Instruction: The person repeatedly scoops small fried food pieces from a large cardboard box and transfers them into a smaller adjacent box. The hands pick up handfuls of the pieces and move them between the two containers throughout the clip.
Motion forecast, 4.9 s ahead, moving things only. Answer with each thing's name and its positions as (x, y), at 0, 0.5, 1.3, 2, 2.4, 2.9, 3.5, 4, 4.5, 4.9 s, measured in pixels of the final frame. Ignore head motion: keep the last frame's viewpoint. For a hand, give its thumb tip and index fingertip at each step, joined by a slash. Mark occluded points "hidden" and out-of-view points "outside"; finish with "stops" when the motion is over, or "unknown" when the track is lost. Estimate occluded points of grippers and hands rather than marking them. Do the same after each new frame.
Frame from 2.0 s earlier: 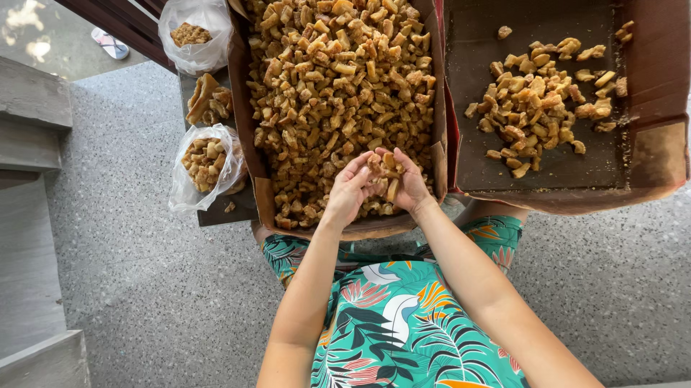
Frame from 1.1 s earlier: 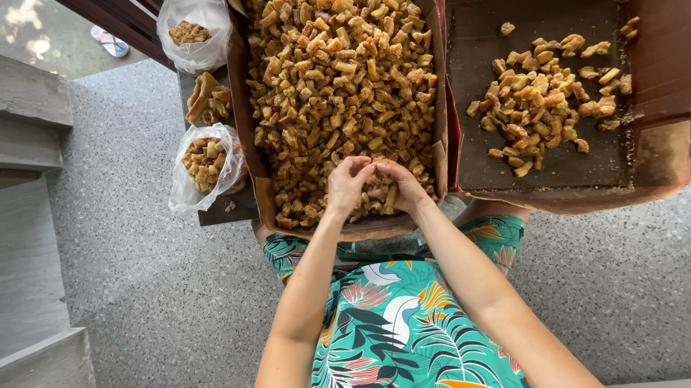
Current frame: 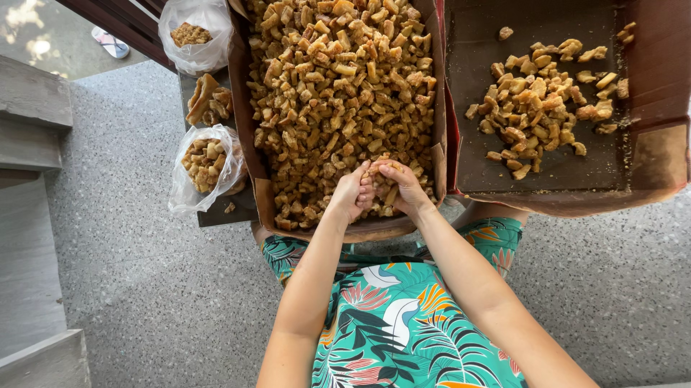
handful of golden fried pieces: (383, 183) (383, 182) (387, 182) (384, 184) (402, 172) hidden hidden hidden hidden hidden
handful of golden fried pieces: hidden hidden hidden hidden hidden hidden hidden hidden (385, 179) (390, 164)
left hand: (367, 156)/(364, 181) (374, 174)/(369, 161) (343, 163)/(352, 179) (366, 177)/(374, 175) (311, 181)/(310, 172) (202, 163)/(199, 149) (371, 199)/(355, 165) (366, 201)/(353, 173) (374, 219)/(367, 189) (355, 198)/(351, 180)
right hand: (384, 167)/(378, 164) (388, 160)/(381, 161) (389, 160)/(381, 157) (383, 161)/(376, 167) (401, 153)/(394, 157) (518, 92)/(538, 84) (368, 188)/(370, 159) (368, 196)/(364, 166) (390, 164)/(384, 154) (416, 147)/(392, 144)

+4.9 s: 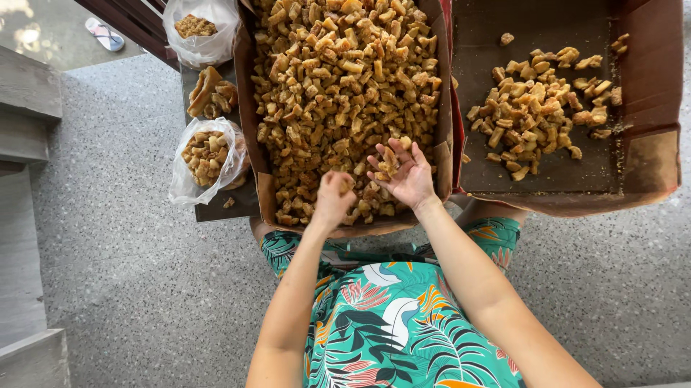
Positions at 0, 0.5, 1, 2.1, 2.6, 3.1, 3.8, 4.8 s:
handful of golden fried pieces: (390, 161) (386, 172) (389, 173) (383, 173) (398, 167) (393, 166) (382, 172) (383, 173)
left hand: (353, 194)/(350, 176) (375, 169)/(375, 144) (381, 174)/(378, 159) (374, 166)/(369, 159) (387, 179)/(389, 158) (392, 184)/(390, 171) (365, 162)/(373, 163) (371, 164)/(377, 159)
right hand: (415, 145)/(392, 142) (407, 147)/(374, 148) (404, 148)/(374, 149) (385, 161)/(380, 155) (408, 149)/(389, 137) (404, 148)/(387, 146) (399, 152)/(378, 151) (399, 154)/(379, 154)

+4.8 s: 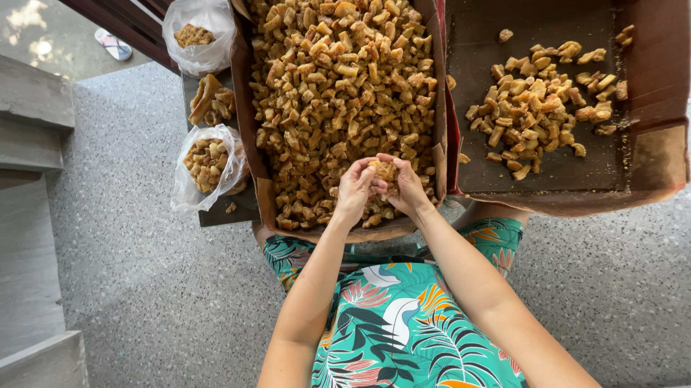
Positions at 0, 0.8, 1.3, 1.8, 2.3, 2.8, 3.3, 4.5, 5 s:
handful of golden fried pieces: (382, 175) (429, 159) hidden hidden hidden hidden hidden hidden hidden
handful of golden fried pieces: hidden hidden hidden hidden hidden hidden (384, 168) (424, 165) (390, 165)
left hand: (370, 166)/(377, 161) (309, 179)/(305, 168) (351, 167)/(335, 149) (320, 181)/(320, 172) (335, 163)/(336, 166) (334, 179)/(330, 165) (370, 203)/(366, 183) (384, 222)/(380, 191) (353, 180)/(351, 167)
right hand: (398, 155)/(378, 155) (436, 132)/(427, 140) (511, 107)/(534, 82) (400, 165)/(401, 139) (399, 163)/(404, 135) (417, 144)/(422, 134) (386, 170)/(385, 160) (438, 144)/(424, 148) (416, 145)/(394, 145)

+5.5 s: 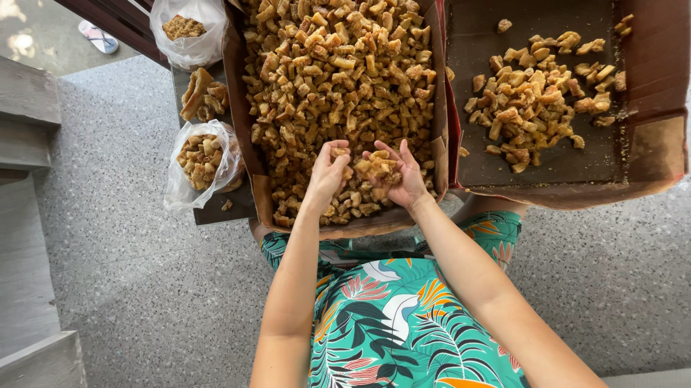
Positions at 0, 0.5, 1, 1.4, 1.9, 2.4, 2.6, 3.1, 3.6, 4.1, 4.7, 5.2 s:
handful of golden fried pieces: (379, 169) (376, 172) (364, 170) (366, 184) (368, 174) (368, 180) (370, 181) (377, 176) (383, 177) (385, 175) (388, 176) hidden
left hand: (348, 157)/(348, 144) (354, 161)/(351, 162) (334, 166)/(339, 160) (362, 180)/(362, 171) (350, 170)/(351, 160) (360, 174)/(358, 167) (361, 177)/(362, 169) (372, 172)/(371, 161) (361, 158)/(377, 155) (372, 154)/(373, 135) (366, 223)/(349, 186) (346, 222)/(331, 192)
right hand: (408, 141)/(377, 142) (397, 144)/(384, 156) (384, 155)/(370, 148) (371, 167)/(362, 166) (387, 154)/(378, 155) (374, 165)/(365, 168) (378, 163)/(368, 171) (400, 146)/(372, 151) (404, 143)/(370, 151) (400, 145)/(373, 149) (402, 142)/(380, 148) (595, 60)/(585, 78)

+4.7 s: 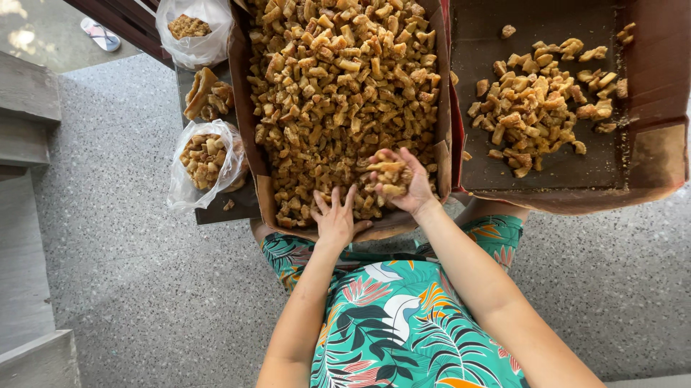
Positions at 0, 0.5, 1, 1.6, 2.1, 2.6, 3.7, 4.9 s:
handful of golden fried pieces: hidden hidden (363, 178) (394, 168) (390, 169) (383, 174) (382, 178) (377, 178)
left hand: (367, 224)/(351, 188) (347, 223)/(332, 193) (357, 193)/(362, 162) (375, 209)/(372, 182) (343, 201)/(342, 175) (367, 178)/(376, 143) (364, 175)/(363, 160) (356, 166)/(365, 170)
right hand: (405, 144)/(382, 150) (597, 65)/(587, 83) (389, 152)/(367, 155) (410, 143)/(389, 139) (396, 166)/(382, 139) (405, 147)/(376, 145) (388, 158)/(368, 156) (384, 163)/(373, 158)

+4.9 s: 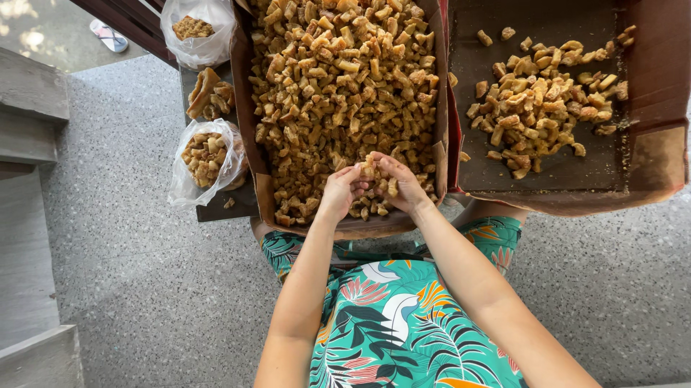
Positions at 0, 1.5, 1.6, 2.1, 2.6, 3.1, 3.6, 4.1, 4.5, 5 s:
handful of golden fried pieces: (378, 177) (404, 165) (434, 143) hidden hidden hidden hidden hidden hidden hidden
handful of golden fried pieces: hidden hidden hidden hidden (341, 184) (381, 173) (377, 181) (372, 181) (374, 181) (369, 186)
left hand: (357, 165)/(366, 169) (311, 198)/(291, 174) (322, 215)/(291, 180) (338, 219)/(306, 183) (348, 191)/(339, 179) (352, 169)/(351, 156) (368, 184)/(366, 168) (356, 147)/(362, 137) (349, 155)/(348, 142) (355, 172)/(352, 167)
right hand: (384, 162)/(374, 158) (411, 147)/(396, 137) (443, 128)/(432, 121) (497, 105)/(503, 95) (379, 162)/(364, 162) (405, 148)/(375, 148) (390, 155)/(369, 154) (389, 154)/(364, 157) (390, 154)/(366, 154) (371, 170)/(358, 167)

